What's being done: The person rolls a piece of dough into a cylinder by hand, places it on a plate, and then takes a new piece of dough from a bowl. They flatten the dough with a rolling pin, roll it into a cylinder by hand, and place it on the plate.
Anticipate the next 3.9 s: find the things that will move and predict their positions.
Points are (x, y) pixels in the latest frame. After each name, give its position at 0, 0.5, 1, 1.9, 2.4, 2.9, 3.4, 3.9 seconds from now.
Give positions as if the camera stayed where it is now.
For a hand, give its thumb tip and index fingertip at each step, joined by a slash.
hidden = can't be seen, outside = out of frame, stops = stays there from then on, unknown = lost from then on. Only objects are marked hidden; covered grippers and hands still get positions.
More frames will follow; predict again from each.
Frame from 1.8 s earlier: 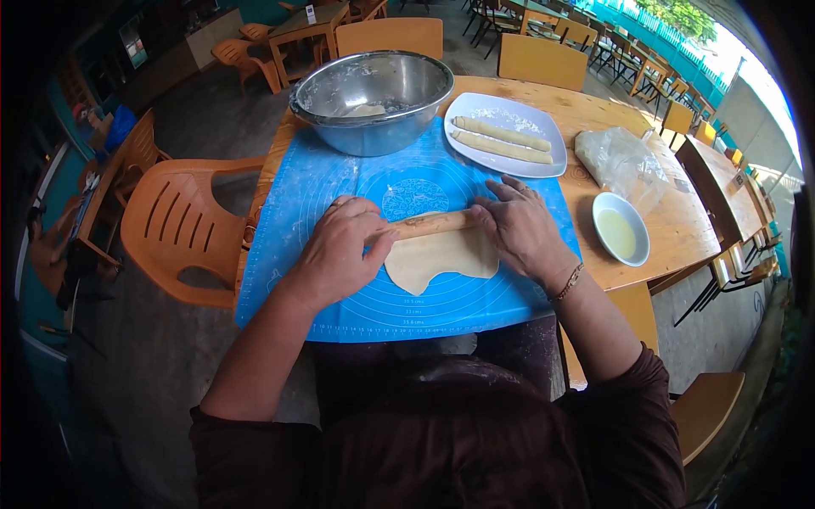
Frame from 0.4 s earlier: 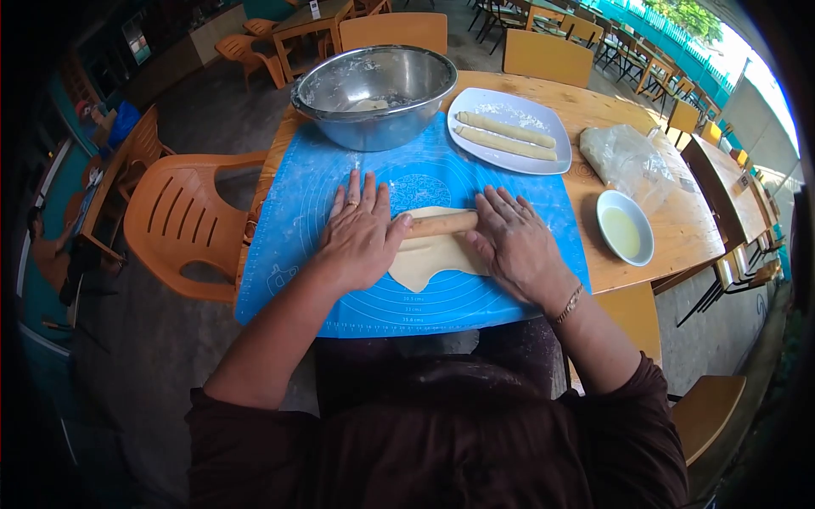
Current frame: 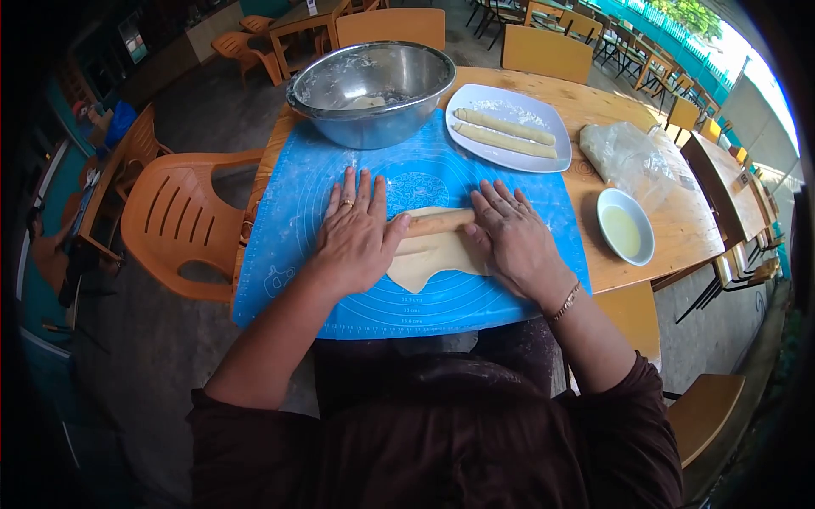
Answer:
wooden rolling pin: (430, 224) (429, 248) (428, 256) (426, 244) (427, 277) (424, 272) (434, 302) (415, 247)
left hand: (401, 218)/(372, 177) (412, 283)/(385, 223) (411, 302)/(384, 236) (411, 260)/(383, 207) (412, 335)/(399, 271) (410, 315)/(394, 255) (386, 321)/(402, 291) (386, 274)/(380, 223)
right hand: (472, 229)/(478, 194) (482, 260)/(487, 223) (487, 272)/(489, 236) (471, 243)/(475, 217) (494, 291)/(491, 259) (486, 283)/(484, 253) (515, 299)/(495, 272) (449, 253)/(461, 194)

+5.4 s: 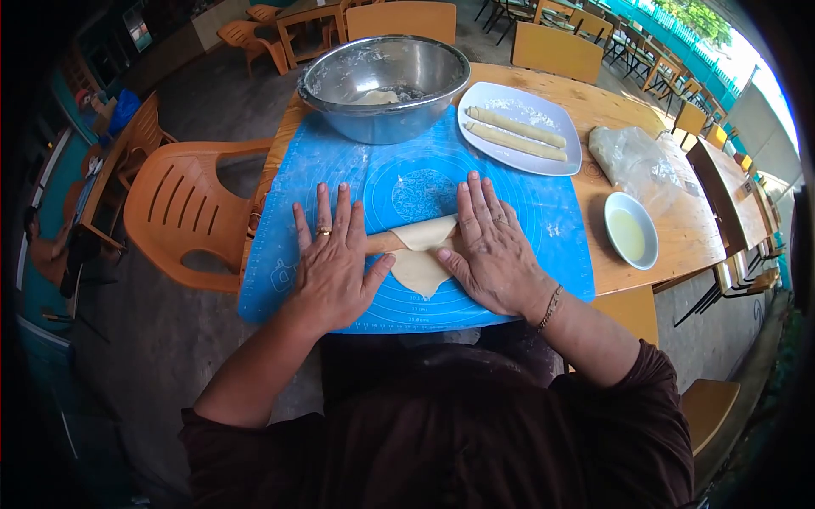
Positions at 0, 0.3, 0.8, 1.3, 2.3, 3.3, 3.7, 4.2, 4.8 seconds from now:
wooden rolling pin: (414, 237) (413, 239) (397, 196) (392, 191) (571, 131) (470, 176) (592, 168) (357, 147) (448, 252)
flattened sheet of dough: (428, 256) (429, 257) (441, 243) (441, 243) (441, 243) (458, 261) (494, 341) (437, 241) (442, 235)
left hand: (382, 254)/(351, 201) (393, 267)/(347, 209) (360, 170)/(330, 158) (338, 159)/(329, 144) (405, 170)/(397, 157) (453, 256)/(447, 247) (473, 334)/(468, 328) (382, 262)/(373, 244) (422, 235)/(411, 187)
right hand: (441, 251)/(466, 183) (450, 259)/(475, 186) (434, 179)/(444, 137) (437, 200)/(449, 182) (558, 210)/(563, 212) (502, 251)/(508, 237) (567, 303)/(571, 290) (435, 179)/(435, 167) (489, 272)/(501, 251)

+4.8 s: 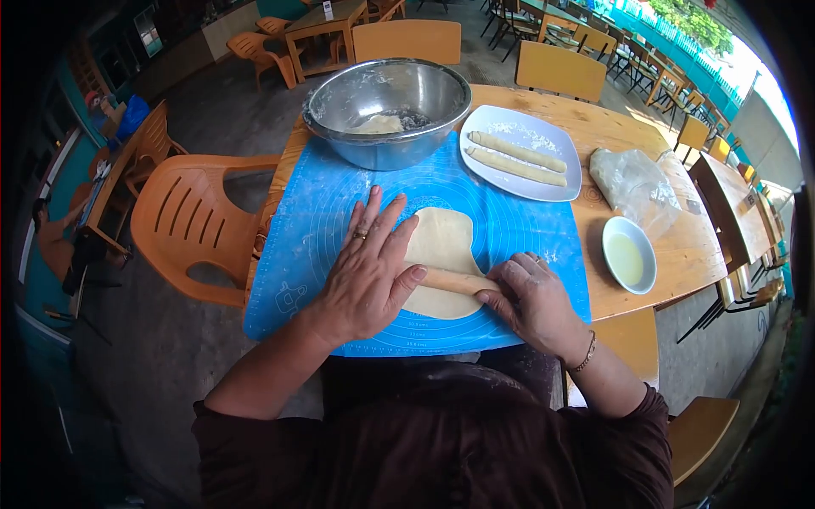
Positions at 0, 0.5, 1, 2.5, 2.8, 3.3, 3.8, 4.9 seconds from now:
wooden rolling pin: (446, 280) (442, 261) (446, 262) (430, 349) (433, 313) (401, 280) (391, 277) (404, 251)
flattened sheet of dough: (441, 263) (438, 264) (440, 266) (436, 283) (436, 283) (431, 276) (434, 276) (438, 277)
left hand: (420, 265)/(411, 217) (416, 226)/(396, 195) (424, 231)/(401, 189) (372, 346)/(382, 332) (376, 342)/(387, 319) (390, 317)/(355, 264) (373, 304)/(345, 247) (346, 289)/(334, 272)
right hand: (486, 299)/(498, 279) (475, 250)/(497, 218) (476, 246)/(498, 193) (509, 378)/(487, 344) (527, 306)/(500, 282) (427, 265)/(441, 206) (421, 251)/(442, 195) (585, 302)/(586, 301)

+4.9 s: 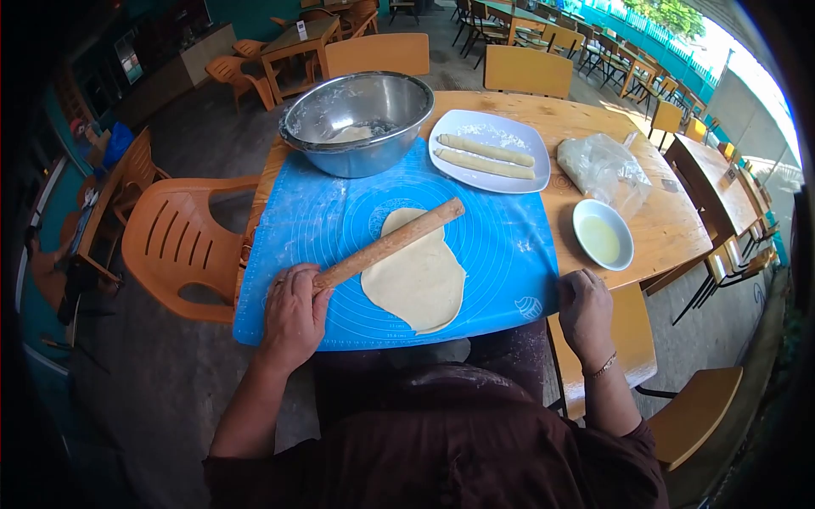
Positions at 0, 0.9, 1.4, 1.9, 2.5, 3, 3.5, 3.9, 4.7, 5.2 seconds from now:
wooden rolling pin: (379, 249) (374, 269) (374, 273) (376, 261) (367, 252) (353, 245) (358, 229) (359, 215) (419, 222) (433, 215)
left hand: (327, 289)/(315, 274) (347, 289)/(334, 287) (362, 308)/(330, 266) (385, 285)/(360, 236) (376, 282)/(338, 234) (356, 258)/(333, 228) (341, 251)/(332, 230) (355, 223)/(356, 202) (425, 261)/(408, 207) (452, 212)/(427, 190)
right hand: (562, 284)/(564, 283) (424, 259)/(408, 224) (381, 230)/(374, 190) (368, 220)/(377, 184) (389, 241)/(384, 202) (357, 221)/(362, 191) (396, 214)/(376, 204) (447, 229)/(430, 206) (422, 250)/(427, 202) (440, 227)/(452, 192)

